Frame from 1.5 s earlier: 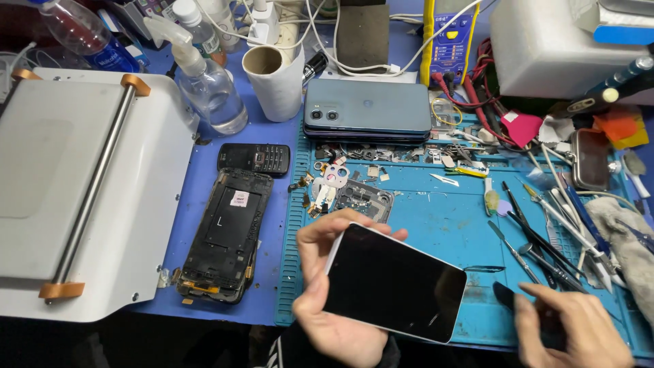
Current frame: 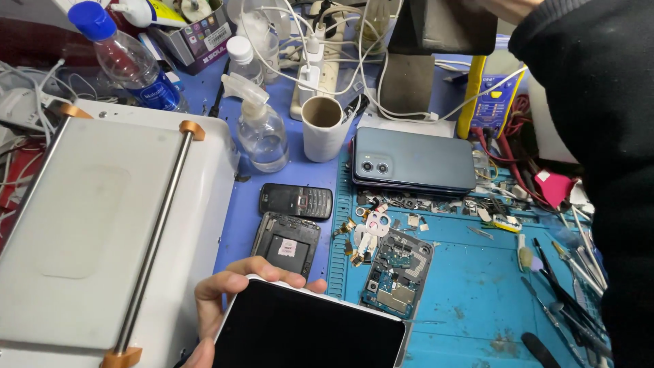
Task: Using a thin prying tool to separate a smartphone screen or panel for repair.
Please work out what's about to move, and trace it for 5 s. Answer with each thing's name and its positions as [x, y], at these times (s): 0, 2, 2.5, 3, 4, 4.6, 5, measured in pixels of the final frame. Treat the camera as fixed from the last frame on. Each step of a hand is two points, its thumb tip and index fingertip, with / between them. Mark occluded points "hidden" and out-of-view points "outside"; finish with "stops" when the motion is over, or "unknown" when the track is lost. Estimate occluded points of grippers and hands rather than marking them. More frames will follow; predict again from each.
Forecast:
white-edged smartphone with black screen: [310, 329] [309, 339] [319, 339] [399, 308] [453, 303] [439, 303] [435, 303]
double-edged razor blade: [538, 335] [538, 335] [538, 335] [538, 335] [547, 351] [494, 349] [496, 357]
left hand: [230, 311]/[243, 279] [249, 308]/[246, 283] [230, 337]/[261, 274] [310, 285]/[347, 246] [423, 288]/[461, 260] [412, 297]/[453, 271] [414, 311]/[433, 265]

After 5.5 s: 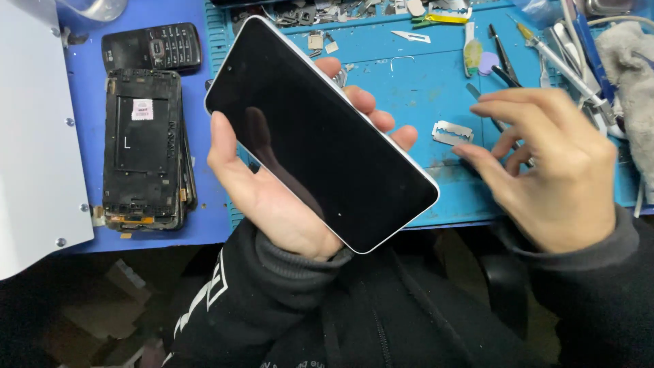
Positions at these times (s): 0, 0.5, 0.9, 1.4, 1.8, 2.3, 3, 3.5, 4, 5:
white-edged smartphone with black screen: [322, 134] [348, 129] [352, 128] [357, 129] [356, 126] [365, 126] [410, 171] [394, 160] [379, 182] [379, 182]
thin flat dark prying tool: [481, 171] [481, 171] [481, 171] [481, 171] [481, 171] [481, 171] [481, 171] [481, 171] [526, 161] outside
clear spray bottle: [97, 7] [97, 7] [97, 7] [97, 7] [97, 7] [97, 7] [97, 7] [97, 7] [97, 7] outside
left hand: [208, 121]/[329, 84] [242, 98]/[357, 70] [250, 101]/[357, 90] [264, 106]/[372, 101] [288, 98]/[368, 97] [356, 123]/[368, 101] [383, 160]/[417, 154] [363, 279]/[353, 160] [253, 282]/[291, 231] outside/[31, 301]
right hand: [462, 152]/[476, 119] [457, 197]/[449, 177] [452, 215]/[455, 189] [460, 220]/[464, 195] [455, 227]/[466, 196] [500, 179]/[513, 149] [483, 195]/[484, 163] [483, 193]/[489, 147] [525, 182]/[531, 130] outside

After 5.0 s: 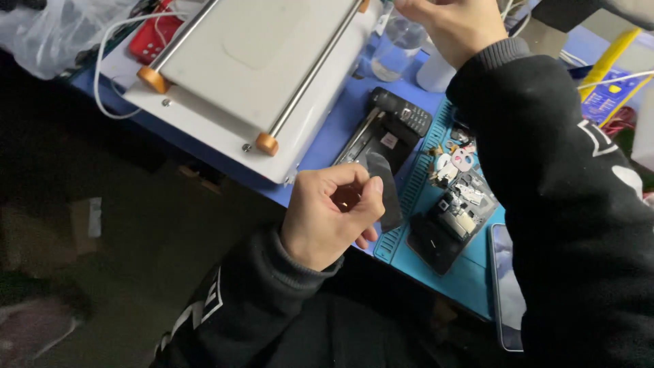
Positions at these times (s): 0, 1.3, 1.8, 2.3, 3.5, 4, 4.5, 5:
white-edged smartphone with black screen: [510, 286] [510, 286] [510, 286] [510, 286] [510, 286] [502, 290] [517, 323] [514, 279]
thin flat dark prying tool: [384, 191] [283, 268] [299, 270] [331, 261] outside [588, 347] [581, 328] [594, 295]
clear spray bottle: [399, 43] [401, 237] [400, 111] [400, 22] stops
left hand: [384, 187]/[375, 209] [292, 263]/[277, 284] [297, 261]/[291, 283] [325, 252]/[318, 275] outside [500, 343]/outside outside [535, 211]/[575, 206]
right hand: [401, 6]/[404, 7] [358, 242]/[347, 194] unknown

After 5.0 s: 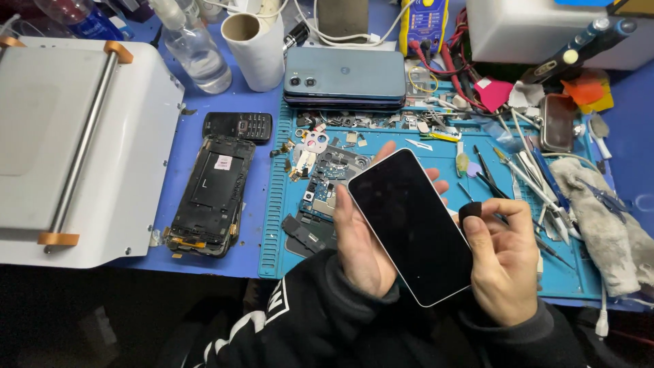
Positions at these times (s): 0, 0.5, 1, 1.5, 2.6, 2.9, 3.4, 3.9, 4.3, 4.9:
white-edged smartphone with black screen: [412, 227] [373, 221] [379, 225] [380, 222] [383, 220] [385, 221] [396, 224] [393, 217] [395, 221] [397, 213]
thin flat dark prying tool: [470, 214] [463, 225] [466, 225] [461, 224] [448, 223] [444, 218] hidden hidden hidden [433, 192]
left hand: [326, 185]/[397, 146] [302, 200]/[359, 166] [314, 201]/[360, 170] [317, 199]/[365, 170] [320, 202]/[370, 172] [326, 200]/[374, 171] [335, 188]/[389, 155] [329, 169]/[392, 140] [339, 175]/[400, 148] [351, 181]/[412, 161]
right hand: [472, 221]/[485, 209] [474, 227]/[473, 213] [461, 227]/[466, 211] [456, 228]/[462, 212] [448, 225]/[455, 216] [441, 221]/[454, 213] [447, 229]/[452, 217] [441, 228]/[448, 217] [442, 228]/[446, 216] [437, 193]/[442, 187]

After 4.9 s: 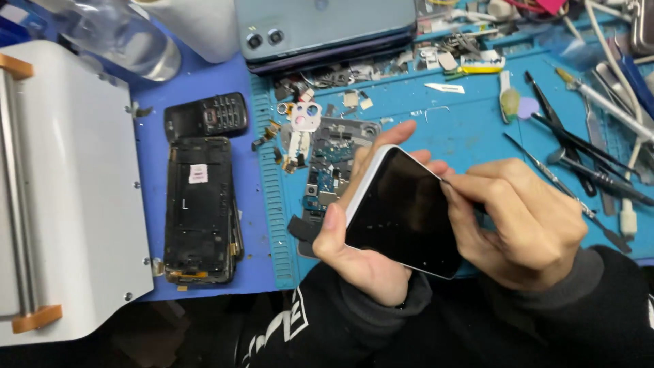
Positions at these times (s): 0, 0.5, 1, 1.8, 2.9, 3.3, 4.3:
white-edged smartphone with black screen: [402, 213] [408, 215] [407, 216] [408, 215] [415, 219] stops
thin flat dark prying tool: [448, 182] [435, 170] [427, 167] [438, 177] [440, 177] [441, 180] [449, 185]
left hand: [323, 204]/[413, 145] [350, 214]/[430, 174] [351, 217]/[430, 177] [347, 216]/[422, 166] [360, 212]/[434, 169] [358, 207]/[430, 159] [366, 212]/[421, 152]
right hand: [453, 181]/[460, 177] [433, 164]/[444, 159] [431, 163]/[443, 158] [440, 173]/[448, 167] [445, 172]/[453, 169] [450, 172]/[454, 166] [462, 181]/[453, 175]

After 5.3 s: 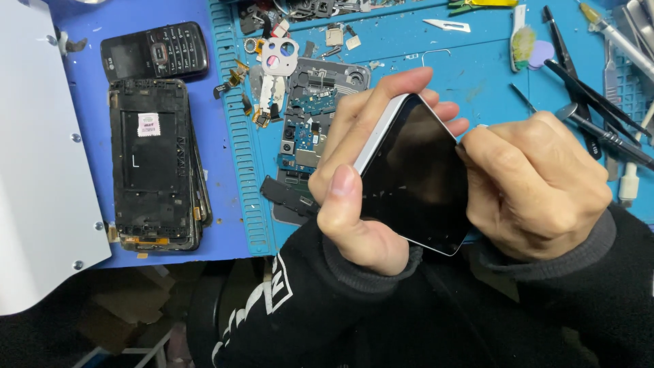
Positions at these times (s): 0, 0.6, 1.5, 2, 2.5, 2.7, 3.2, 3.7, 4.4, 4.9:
white-edged smartphone with black screen: [414, 176] [422, 170] [428, 163] [425, 165] [416, 172] [410, 174] [407, 176] [404, 179] [416, 187] [403, 184]
thin flat dark prying tool: [459, 147] [477, 161] [496, 175] [496, 179] [499, 188] [493, 192] [491, 192] [489, 196] [486, 177] [477, 182]
left hand: [339, 164]/[423, 92] [346, 159]/[428, 91] [336, 155]/[417, 84] [333, 152]/[419, 78] [305, 148]/[388, 75] [303, 142]/[384, 87] [305, 142]/[379, 84] [303, 143]/[375, 88] [298, 128]/[386, 64] [299, 139]/[375, 89]
right hand: [483, 140]/[468, 137] [506, 159]/[487, 151] [516, 184]/[503, 169] [511, 185]/[505, 174] [501, 192]/[512, 183] [499, 195]/[504, 187] [503, 199]/[503, 191] [502, 202]/[497, 191] [487, 187]/[498, 172] [489, 186]/[489, 183]

